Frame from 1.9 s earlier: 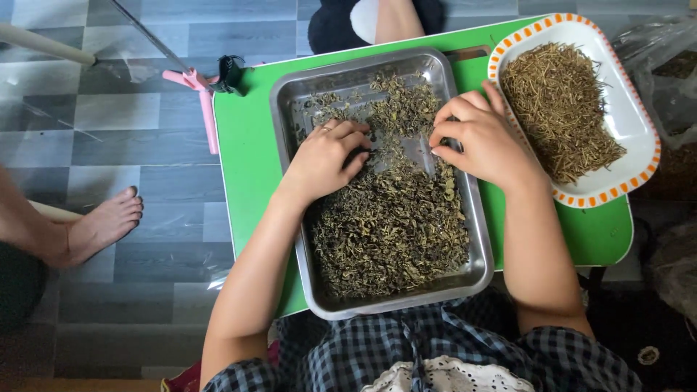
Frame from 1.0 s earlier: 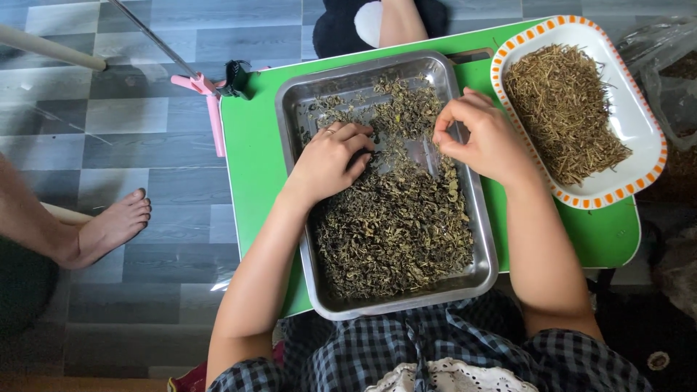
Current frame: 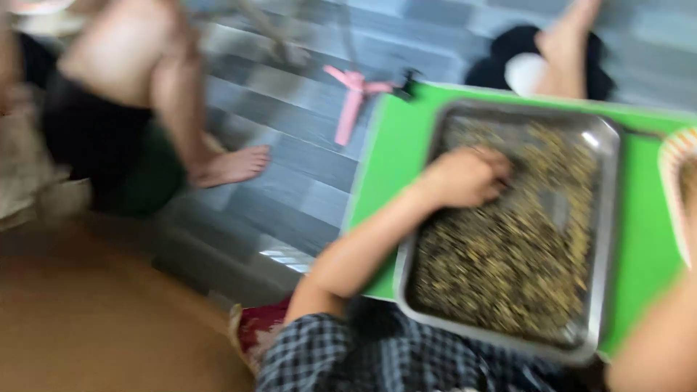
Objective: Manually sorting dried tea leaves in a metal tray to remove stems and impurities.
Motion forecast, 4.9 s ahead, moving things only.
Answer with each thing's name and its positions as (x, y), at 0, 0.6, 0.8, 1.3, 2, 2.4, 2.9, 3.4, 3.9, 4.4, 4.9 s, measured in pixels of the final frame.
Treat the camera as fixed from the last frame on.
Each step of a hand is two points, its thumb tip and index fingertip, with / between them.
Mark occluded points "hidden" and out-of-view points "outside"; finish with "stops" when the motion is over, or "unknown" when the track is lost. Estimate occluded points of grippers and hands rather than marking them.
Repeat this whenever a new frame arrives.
dried tea leaves: (501, 256) (497, 267) (497, 266) (491, 262) (494, 263) (497, 272) (500, 272) (500, 277) (490, 273) (486, 269) (486, 269)
left hand: (500, 188)/(502, 179) (515, 249)/(535, 235) (490, 242)/(500, 244) (488, 174)/(494, 174) (487, 212)/(500, 215) (493, 240)/(512, 238) (497, 241)/(516, 234) (497, 253)/(512, 245) (479, 216)/(486, 209) (480, 204)/(486, 195) (481, 199)/(484, 192)

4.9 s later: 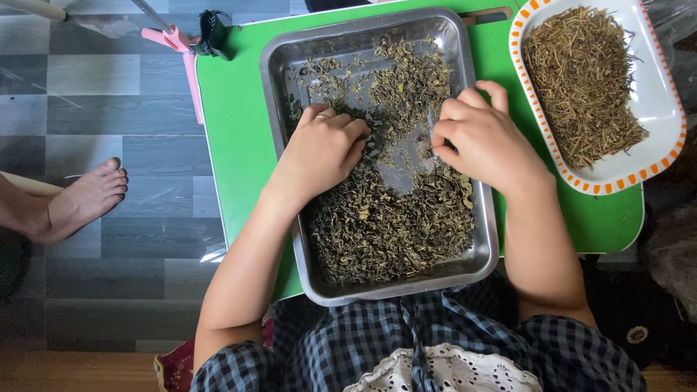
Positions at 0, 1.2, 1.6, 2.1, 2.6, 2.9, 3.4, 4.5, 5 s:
left hand: (362, 145)/(362, 135) (360, 131)/(361, 126) (363, 127)/(364, 119) (363, 128)/(364, 122) (363, 129)/(363, 122) (361, 130)/(362, 123) (360, 128)/(361, 121) (362, 120)/(366, 110) (345, 108)/(353, 98)
right hand: (436, 147)/(443, 150) (484, 132)/(487, 136) (455, 156)/(459, 157) (446, 143)/(446, 142) (446, 134)/(447, 137) (449, 141)/(435, 138) (434, 153)/(433, 146) (447, 120)/(438, 115) (428, 117)/(427, 115)

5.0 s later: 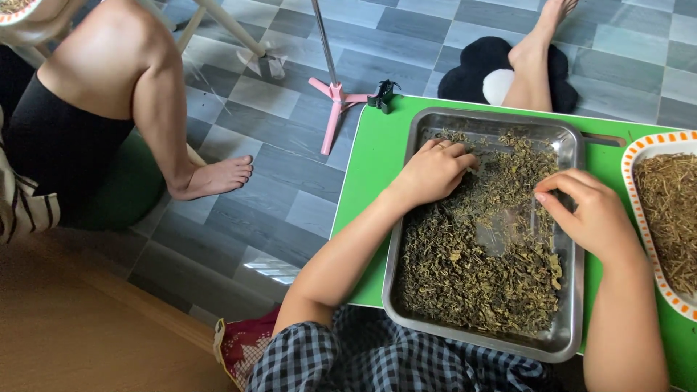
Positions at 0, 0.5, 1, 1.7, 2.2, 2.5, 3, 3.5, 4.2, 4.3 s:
right hand: (541, 195)/(539, 194) (533, 195)/(532, 194) (544, 192)/(545, 193) (553, 196)/(546, 193) (558, 229)/(557, 233) (546, 234)/(548, 230) (542, 227)/(547, 228) (556, 204)/(554, 204) (542, 220)/(553, 208) (543, 218)/(552, 210)

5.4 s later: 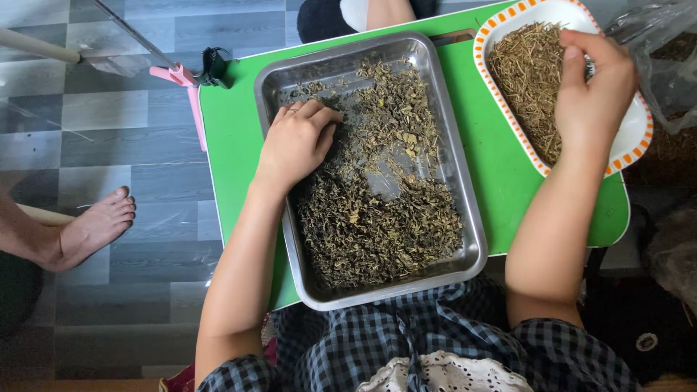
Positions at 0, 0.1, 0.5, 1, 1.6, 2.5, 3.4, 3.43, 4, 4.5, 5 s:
right hand: (575, 54)/(559, 36) (571, 54)/(557, 33) (431, 121)/(428, 121) (404, 130)/(403, 126) (418, 108)/(423, 105) (445, 124)/(443, 108) (397, 152)/(389, 139) (399, 148)/(390, 134) (419, 130)/(421, 123) (426, 153)/(423, 144) (425, 149)/(426, 144)

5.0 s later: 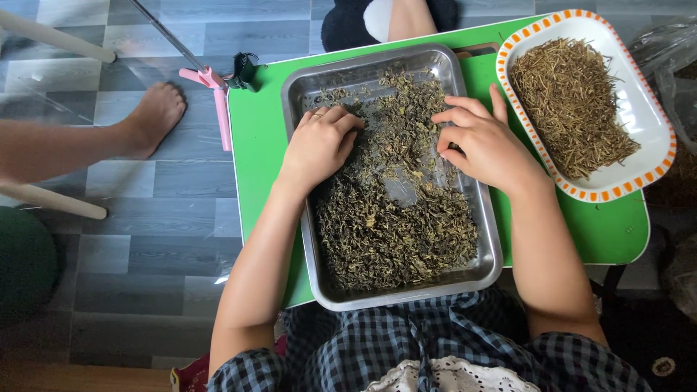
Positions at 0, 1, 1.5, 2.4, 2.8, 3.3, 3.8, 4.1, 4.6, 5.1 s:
left hand: (354, 135)/(358, 129) (354, 134)/(359, 128) (363, 146)/(368, 137) (369, 157)/(378, 143) (375, 166)/(388, 155) (377, 171)/(388, 158) (377, 173)/(388, 164) (380, 181)/(398, 169) (381, 175)/(394, 160) (386, 167)/(391, 147)
right hand: (443, 157)/(444, 153) (438, 143)/(418, 144) (434, 158)/(411, 164) (426, 156)/(417, 155) (428, 158)/(413, 159) (421, 162)/(411, 158) (423, 158)/(411, 158) (420, 162)/(412, 159) stops

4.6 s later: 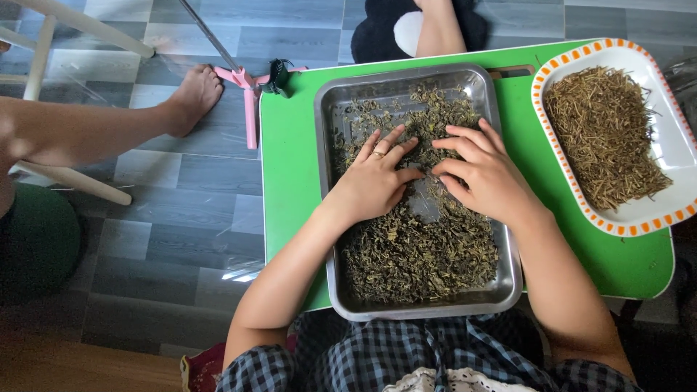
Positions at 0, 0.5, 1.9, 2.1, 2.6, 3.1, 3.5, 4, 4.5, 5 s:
left hand: (404, 187)/(418, 174) (409, 180)/(416, 161) (425, 192)/(426, 180) (424, 188)/(425, 178) stops
right hand: (442, 178)/(439, 173) (442, 176)/(438, 172) (428, 188)/(429, 183) (427, 189)/(434, 183) (428, 178)/(429, 177) stops

